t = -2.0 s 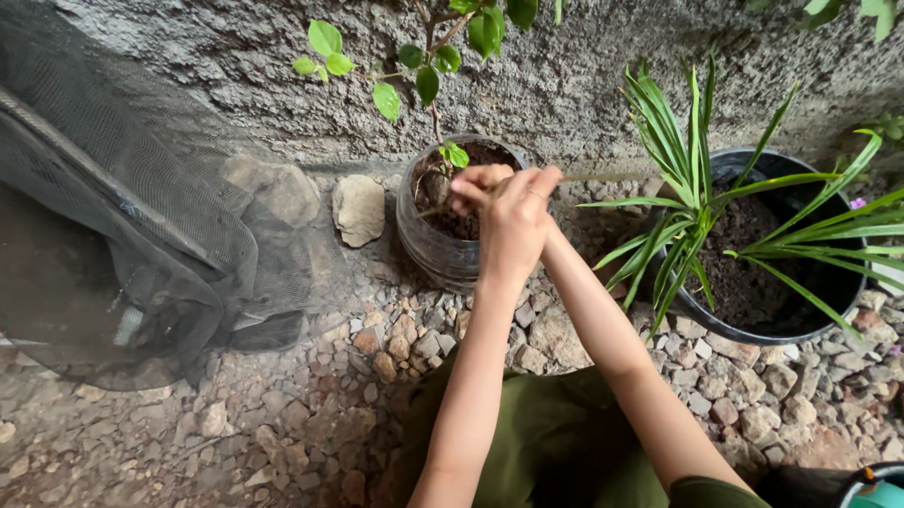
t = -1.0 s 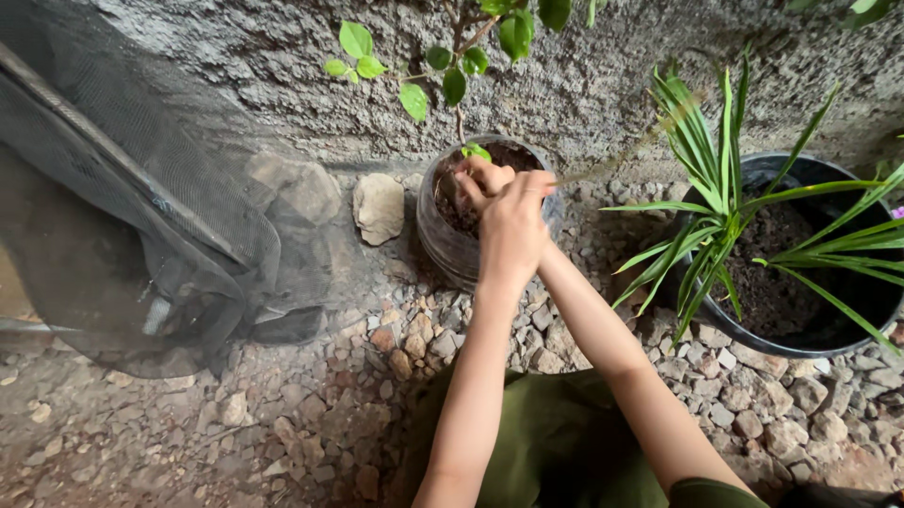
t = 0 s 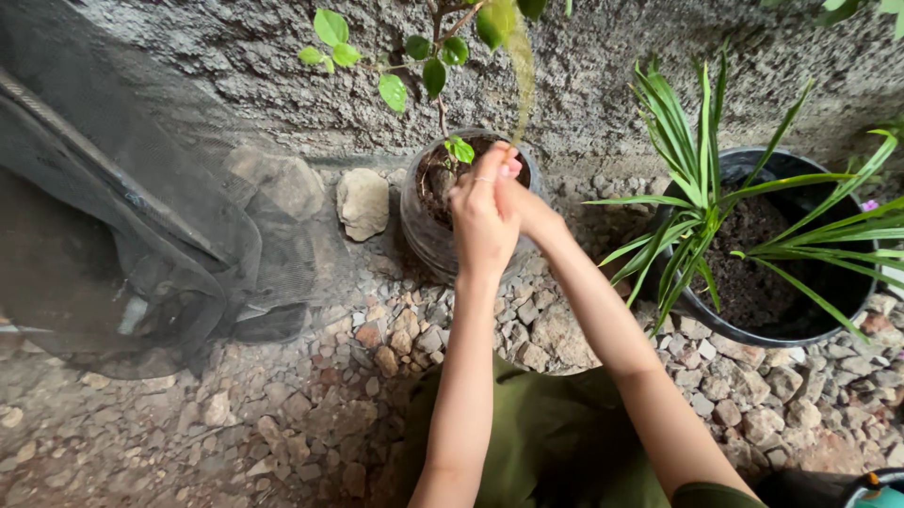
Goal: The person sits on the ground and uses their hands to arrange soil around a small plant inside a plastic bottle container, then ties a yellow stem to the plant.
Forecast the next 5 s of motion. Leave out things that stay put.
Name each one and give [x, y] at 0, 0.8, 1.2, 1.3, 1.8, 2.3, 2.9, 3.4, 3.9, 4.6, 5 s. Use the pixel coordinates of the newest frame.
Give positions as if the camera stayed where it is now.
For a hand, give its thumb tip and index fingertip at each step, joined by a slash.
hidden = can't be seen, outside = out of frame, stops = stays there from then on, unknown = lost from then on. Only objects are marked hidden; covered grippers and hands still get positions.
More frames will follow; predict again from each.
long yellow stem: [524, 85] [296, 184] [347, 121] [361, 122] [303, 165] [349, 143] [290, 139] [341, 149] [338, 130] [304, 171] [410, 129]
left hand: [500, 172]/[507, 147] [411, 165]/[415, 154] [404, 162]/[403, 150] [409, 161]/[410, 151] [403, 159]/[406, 151] [410, 160]/[417, 156] [399, 159]/[406, 150] [418, 155]/[430, 149] [394, 159]/[398, 140] [420, 161]/[428, 139] [439, 152]/[448, 145]
right hand: [471, 190]/[474, 191] [484, 187]/[487, 178] [459, 220]/[460, 214] [459, 215]/[460, 209] [490, 182]/[487, 174] [475, 206]/[469, 190] [475, 205]/[481, 192] [467, 180]/[467, 180] [461, 218]/[464, 203] [466, 191]/[471, 185] [447, 204]/[444, 192]

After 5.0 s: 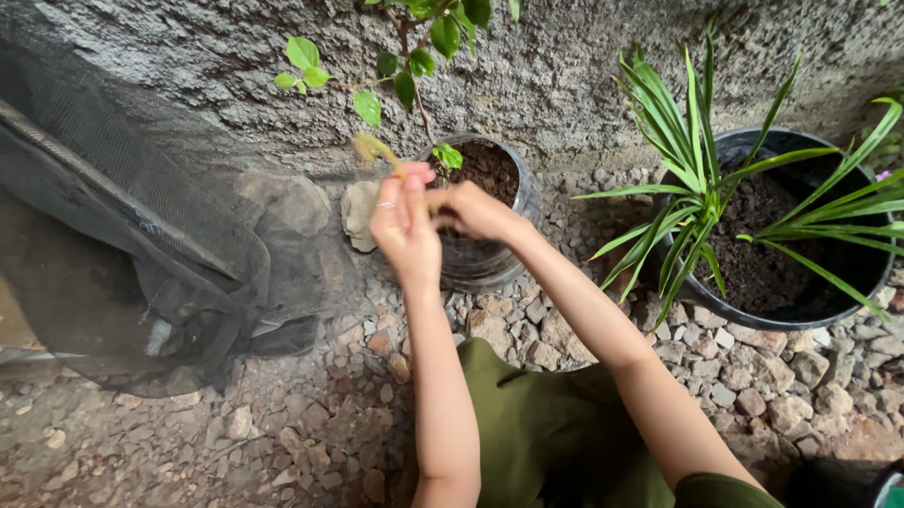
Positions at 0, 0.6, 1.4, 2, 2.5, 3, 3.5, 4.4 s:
long yellow stem: [388, 158] [327, 211] [327, 159] [355, 180] [335, 214] [330, 159] [307, 224] [326, 165]
left hand: [413, 178]/[422, 169] [401, 180]/[416, 173] [407, 180]/[419, 172] [425, 175]/[441, 172] [405, 184]/[415, 172] [410, 185]/[420, 178] [393, 199]/[400, 192] [423, 172]/[431, 168]
right hand: [438, 222]/[434, 211] [471, 169]/[468, 157] [454, 204]/[460, 193] [458, 173]/[455, 164] [468, 169]/[472, 164] [453, 199]/[460, 189] [462, 184]/[463, 178] [467, 179]/[475, 173]

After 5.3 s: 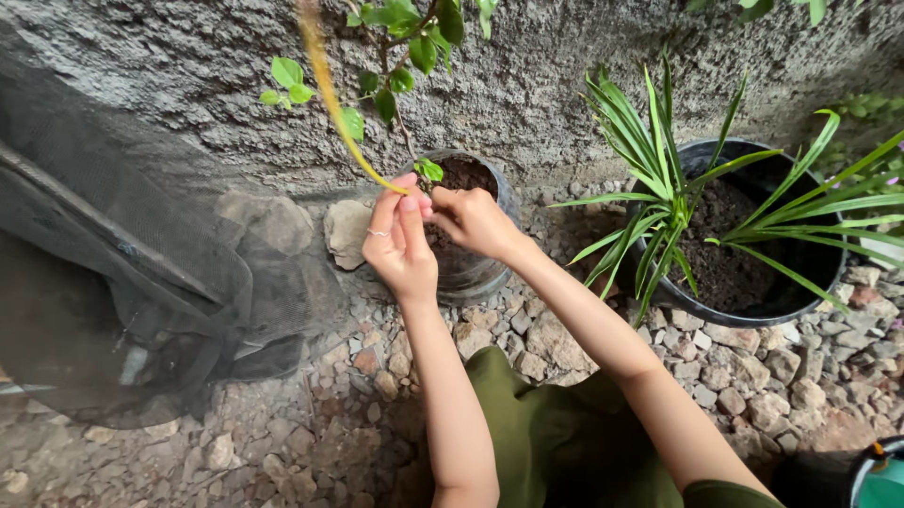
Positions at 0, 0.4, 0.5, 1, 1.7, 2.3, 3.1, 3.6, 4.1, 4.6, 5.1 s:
long yellow stem: [343, 131] [304, 155] [301, 154] [293, 202] [339, 153] [311, 148] [253, 195] [298, 170] [280, 206] [278, 181] [260, 207]
left hand: [409, 200]/[412, 181] [378, 201]/[384, 192] [378, 202]/[384, 195] [389, 203]/[399, 198] [398, 206]/[406, 199] [405, 201]/[395, 185] [375, 206]/[363, 186] [401, 202]/[406, 198] [361, 209]/[353, 202] [391, 195]/[391, 194] [355, 212]/[346, 209]
right hand: [428, 222]/[426, 207] [419, 241]/[427, 228] [420, 239]/[429, 227] [443, 213]/[446, 205] [441, 231]/[429, 220] [437, 237]/[435, 227] [429, 229]/[435, 217] [420, 226]/[415, 210] [429, 237]/[432, 227] [426, 221]/[427, 212] [422, 239]/[422, 233]

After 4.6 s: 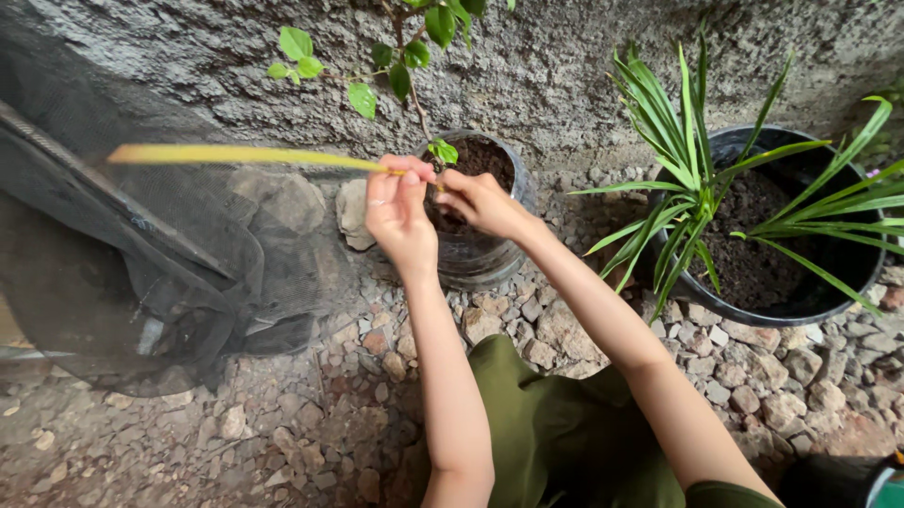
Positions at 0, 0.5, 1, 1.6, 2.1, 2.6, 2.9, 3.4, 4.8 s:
long yellow stem: [290, 157] [270, 183] [256, 210] [283, 172] [287, 199] [285, 184] [336, 223] [313, 199] [417, 217]
left hand: [405, 173]/[405, 171] [367, 191]/[357, 187] [379, 187]/[371, 186] [398, 184]/[394, 181] [382, 188]/[374, 185] [404, 184]/[405, 180] [419, 177]/[412, 177] [408, 185]/[405, 187] [457, 195]/[457, 186]
right hand: [438, 201]/[440, 192] [434, 220]/[433, 213] [457, 195]/[445, 181] [438, 210]/[440, 208] [454, 205]/[450, 198] [435, 205]/[435, 202] [484, 170]/[472, 160] [448, 202]/[444, 188] [490, 164]/[484, 157]

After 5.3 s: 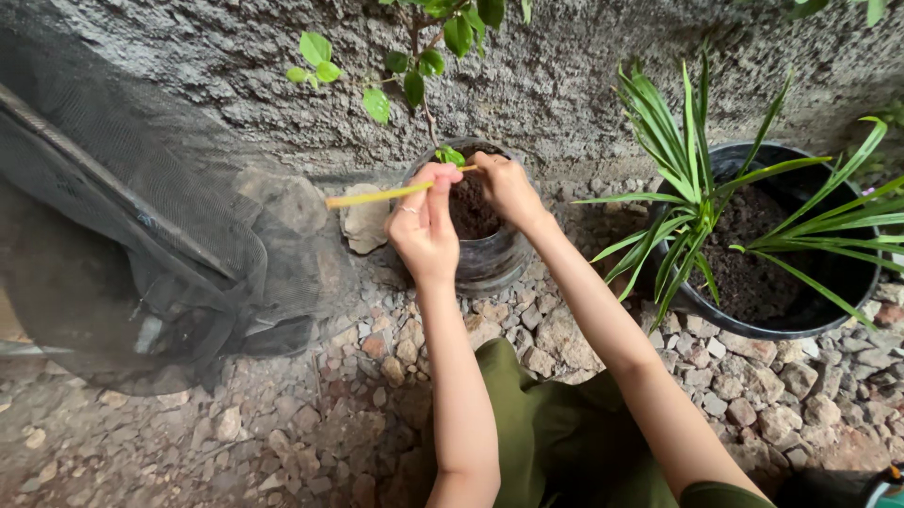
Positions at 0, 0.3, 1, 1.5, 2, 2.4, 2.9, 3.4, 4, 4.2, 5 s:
long yellow stem: [403, 190] [376, 182] [395, 171] [378, 203] [406, 157] [362, 205] [334, 194] [262, 297] [296, 326] [339, 317] [304, 344]
left hand: [442, 178]/[449, 171] [414, 181]/[422, 178] [432, 175]/[441, 171] [407, 190]/[417, 184] [431, 184]/[434, 174] [387, 198]/[392, 188] [365, 197]/[369, 188] [290, 264]/[281, 248] [264, 309]/[267, 302] [317, 299]/[322, 282] [294, 387]/[297, 381]
right hand: [480, 170]/[476, 163] [475, 196]/[469, 189] [465, 184]/[450, 166] [496, 182]/[485, 176] [469, 204]/[463, 200] [480, 183]/[479, 179] [452, 204]/[459, 201] [436, 213]/[437, 200] [432, 297]/[435, 290] [464, 301]/[465, 296] [410, 338]/[415, 329]

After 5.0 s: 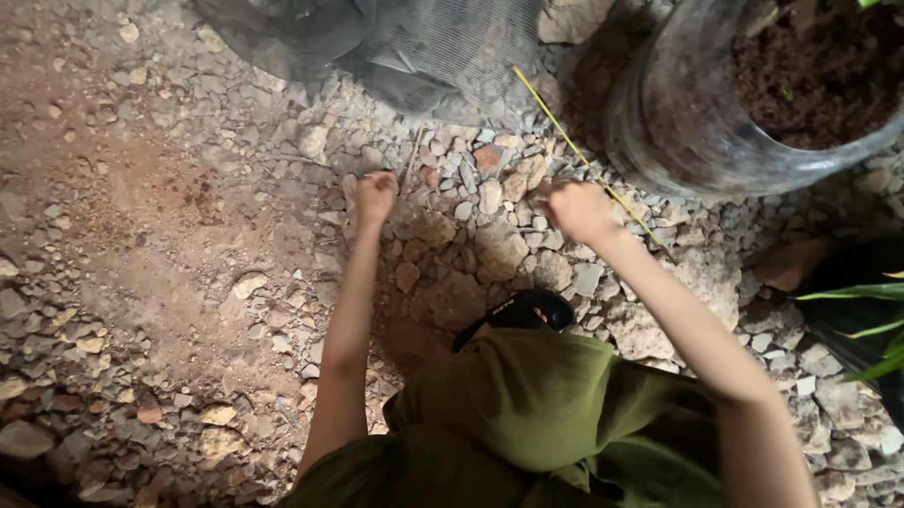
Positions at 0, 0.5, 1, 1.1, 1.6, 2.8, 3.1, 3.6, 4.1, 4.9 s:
short brown wooden stick: [411, 162] [428, 158] [516, 154] [528, 143] [811, 79] [785, 61] [701, 58] [729, 40] [734, 41] [710, 67]
left hand: [389, 175]/[393, 171] [424, 181]/[417, 180] [498, 180]/[489, 178] [521, 178]/[514, 175] [713, 119]/[713, 85] [646, 81]/[647, 50] [654, 80]/[654, 60] stops
right hand: [546, 199]/[553, 194] [478, 211]/[476, 196] [550, 171]/[549, 153] [569, 165]/[570, 148] [824, 73]/[817, 75] [768, 68]/[777, 67] [685, 69]/[698, 67] [718, 45]/[729, 46] [720, 44]/[741, 35] [713, 52]/[725, 47]

